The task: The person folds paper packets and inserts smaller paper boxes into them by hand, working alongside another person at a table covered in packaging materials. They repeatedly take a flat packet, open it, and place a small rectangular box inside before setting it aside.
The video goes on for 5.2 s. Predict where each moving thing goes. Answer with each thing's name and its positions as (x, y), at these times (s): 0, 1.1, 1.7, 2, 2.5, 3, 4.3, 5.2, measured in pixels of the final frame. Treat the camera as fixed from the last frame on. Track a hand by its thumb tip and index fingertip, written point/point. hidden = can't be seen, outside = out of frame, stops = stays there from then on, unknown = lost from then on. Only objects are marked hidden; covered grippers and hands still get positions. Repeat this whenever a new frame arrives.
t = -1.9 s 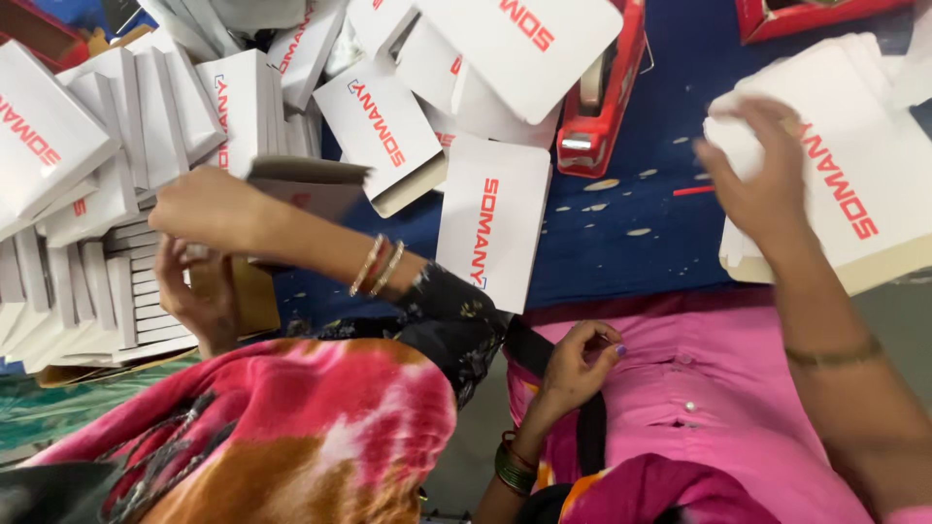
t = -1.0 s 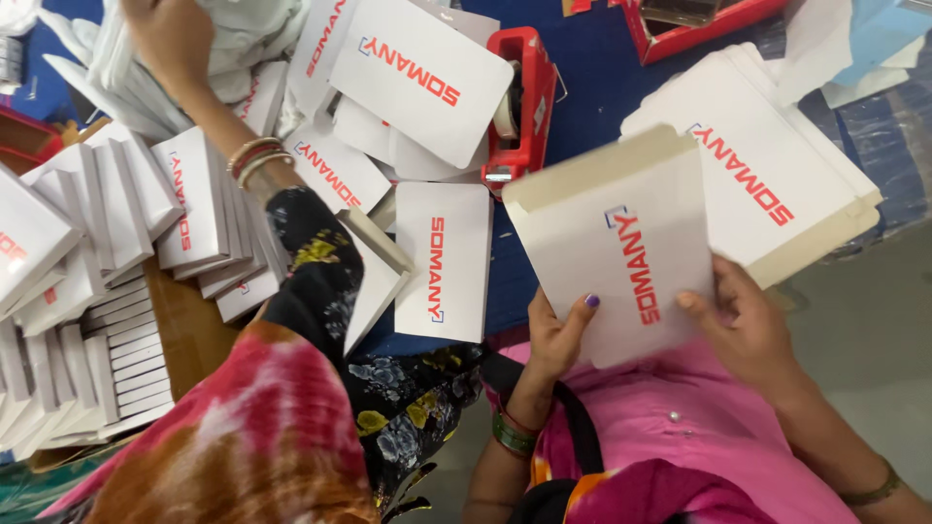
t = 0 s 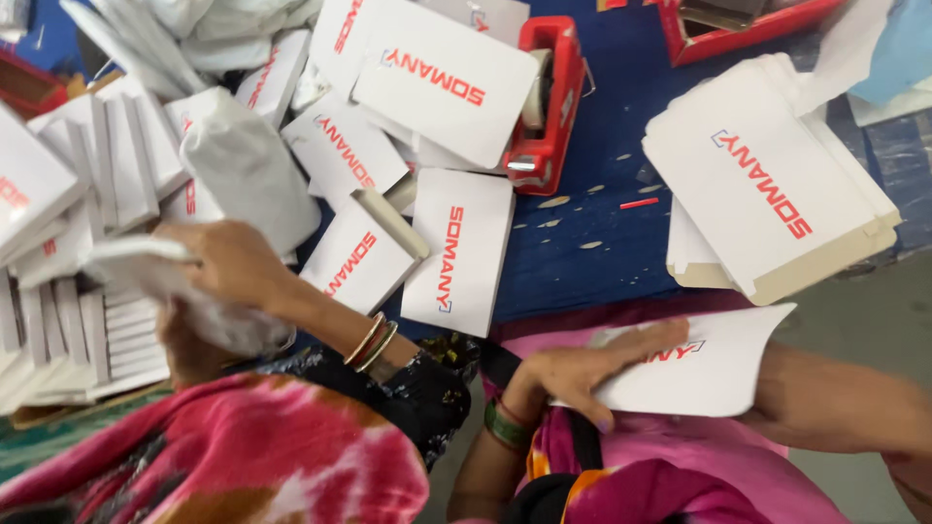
white SOMANY paper packet: (692, 364) (658, 282) (649, 239) (635, 217) (586, 217) (585, 243) (605, 271) (593, 299)
left hand: (622, 441)/(683, 338) (588, 279)/(583, 224) (604, 260)/(602, 240) (607, 281)/(588, 207) (567, 235)/(570, 217) (563, 263)/(564, 248) (552, 268)/(526, 222) (538, 281)/(534, 263)
right hand: (727, 411)/(695, 382) (732, 289)/(683, 199) (643, 239)/(656, 208) (659, 244)/(650, 156) (632, 253)/(620, 183) (615, 270)/(621, 230) (631, 265)/(683, 208) (669, 254)/(660, 245)

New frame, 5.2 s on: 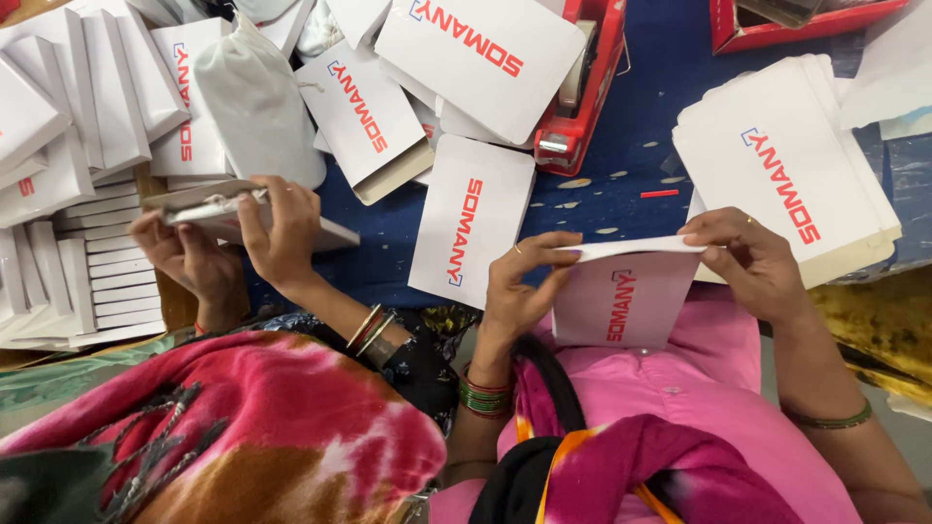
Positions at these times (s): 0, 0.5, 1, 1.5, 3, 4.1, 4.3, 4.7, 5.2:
white SOMANY paper packet: (626, 291) (632, 300) (636, 301) (625, 294) (581, 316) (681, 265) (681, 248) (684, 254) (673, 255)
left hand: (575, 269)/(574, 251) (581, 279)/(598, 258) (601, 285)/(608, 263) (592, 292)/(573, 283) (551, 346)/(514, 351) (637, 315)/(623, 317) (667, 333)/(644, 317) (672, 331)/(662, 318) (642, 288)/(657, 235)
right hand: (703, 253)/(694, 242) (697, 268)/(690, 253) (702, 293)/(698, 272) (677, 264)/(680, 252) (641, 152)/(637, 165) (708, 315)/(703, 306) (707, 291)/(703, 280) (694, 278)/(795, 186) (669, 258)/(738, 181)

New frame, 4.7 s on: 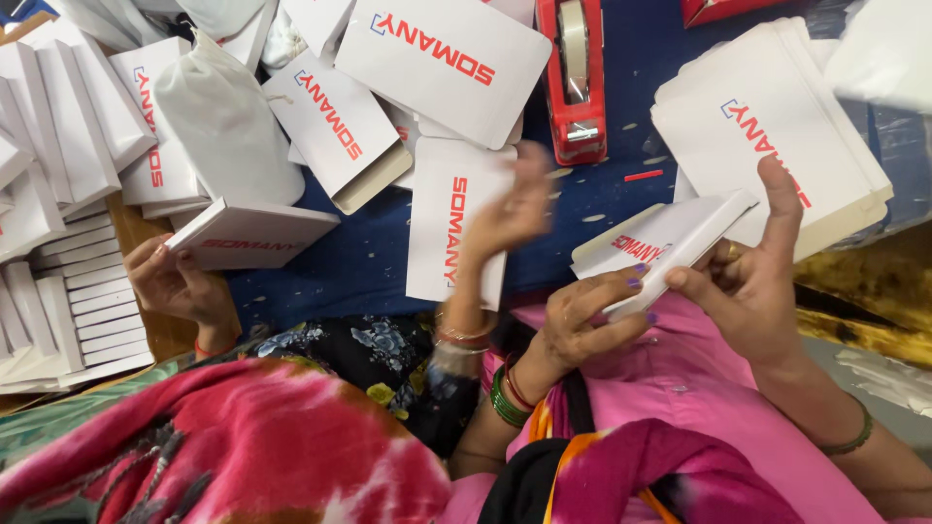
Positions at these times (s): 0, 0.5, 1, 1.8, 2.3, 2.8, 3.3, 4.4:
white SOMANY paper packet: (667, 247) (660, 246) (607, 103) (323, 243) stops
white SOMANY paper packet: (769, 140) (769, 140) (770, 155) (771, 174) (687, 221) (747, 237) (732, 314) (709, 269)
left hand: (661, 327)/(648, 317) (627, 286)/(636, 231) (538, 272)/(505, 235) (616, 286)/(615, 262) (624, 281)/(597, 226) (640, 294)/(665, 271) (644, 340)/(690, 299) (676, 292)/(717, 236)
right hand: (678, 271)/(773, 169) (653, 249)/(717, 165) (654, 127)/(665, 81) (729, 269)/(760, 213) (772, 265)/(766, 244) (735, 290)/(766, 247) (748, 344)/(750, 340) (815, 274)/(779, 184)

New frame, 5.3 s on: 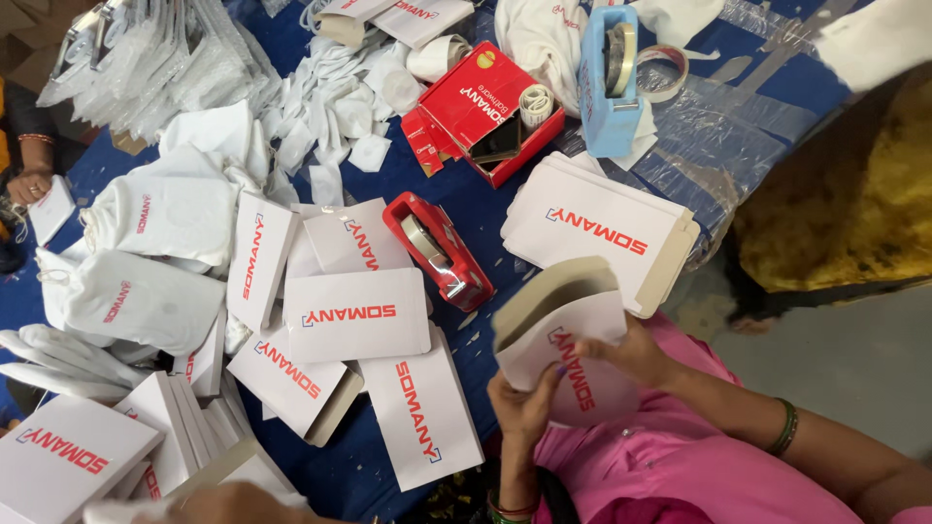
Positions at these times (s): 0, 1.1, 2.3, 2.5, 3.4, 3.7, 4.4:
white SOMANY paper packet: (571, 349) (584, 350) (565, 329) (551, 331) (563, 377) (582, 387) (586, 387)
left hand: (561, 368)/(551, 352) (569, 392)/(561, 367) (555, 405)/(551, 378) (531, 397)/(518, 365) (523, 398)/(477, 369) (540, 405)/(524, 379) (554, 415)/(542, 401)
right hand: (583, 349)/(574, 316) (599, 379)/(593, 341) (619, 373)/(608, 330) (615, 392)/(606, 355) (602, 349)/(597, 305) (614, 350)/(616, 328) (621, 351)/(622, 331)

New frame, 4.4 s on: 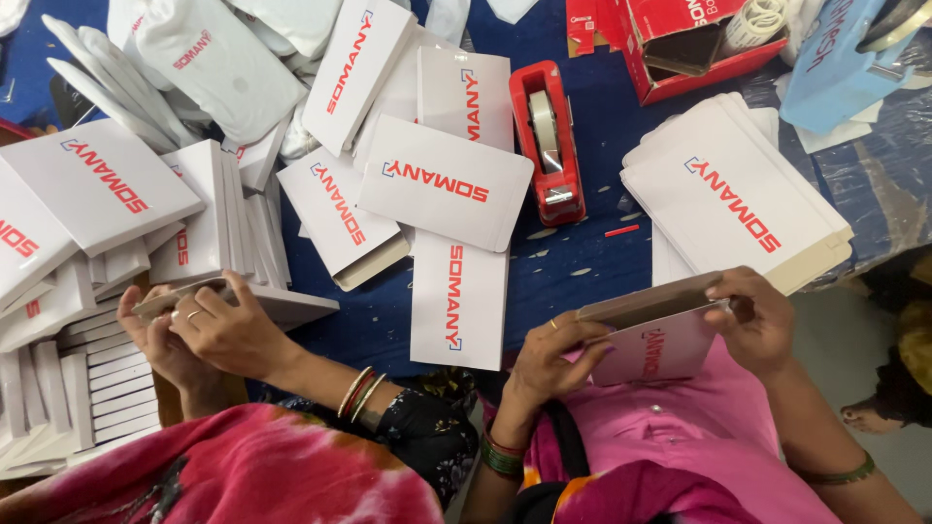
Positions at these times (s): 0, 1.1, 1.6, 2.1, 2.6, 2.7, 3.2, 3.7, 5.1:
white SOMANY paper packet: (651, 332) (660, 339) (672, 342) (675, 346) (674, 351) (673, 351) (674, 347) (668, 344) (571, 371)
red tape dispenser: (548, 143) (548, 143) (548, 143) (548, 143) (548, 143) (548, 143) (548, 143) (548, 143) (525, 132)
left hand: (606, 343)/(603, 326) (622, 344)/(610, 322) (627, 333)/(635, 315) (639, 341)/(642, 321) (632, 345)/(635, 335) (633, 349)/(637, 336) (625, 340)/(631, 331) (613, 349)/(631, 333) (532, 393)/(513, 393)
right hand: (704, 315)/(715, 295) (724, 327)/(714, 306) (734, 327)/(720, 311) (738, 332)/(726, 316) (733, 337)/(722, 327) (735, 338)/(725, 328) (729, 335)/(713, 320) (718, 346)/(713, 331) (593, 180)/(614, 113)

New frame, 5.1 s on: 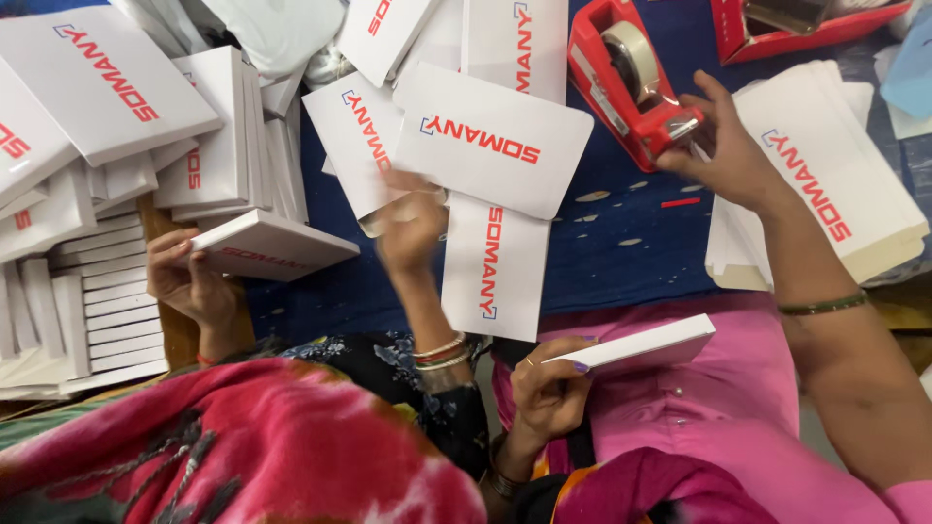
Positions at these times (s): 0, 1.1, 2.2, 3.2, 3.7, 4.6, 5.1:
white SOMANY paper packet: (635, 348) (661, 346) (724, 292) (721, 312) (704, 296) (722, 323) (733, 319)
red tape dispenser: (632, 84) (640, 101) stops
left hand: (586, 366)/(573, 364) (608, 364)/(607, 363) (683, 323)/(686, 322) (695, 361)/(698, 355) (668, 340)/(668, 343) (681, 367)/(677, 357) (691, 358)/(710, 327)
right hand: (671, 150)/(704, 79) (688, 191)/(679, 194) (722, 325)/(727, 311) (725, 330)/(742, 317) (743, 334)/(751, 327) (717, 378)/(720, 364) (714, 383)/(716, 370)

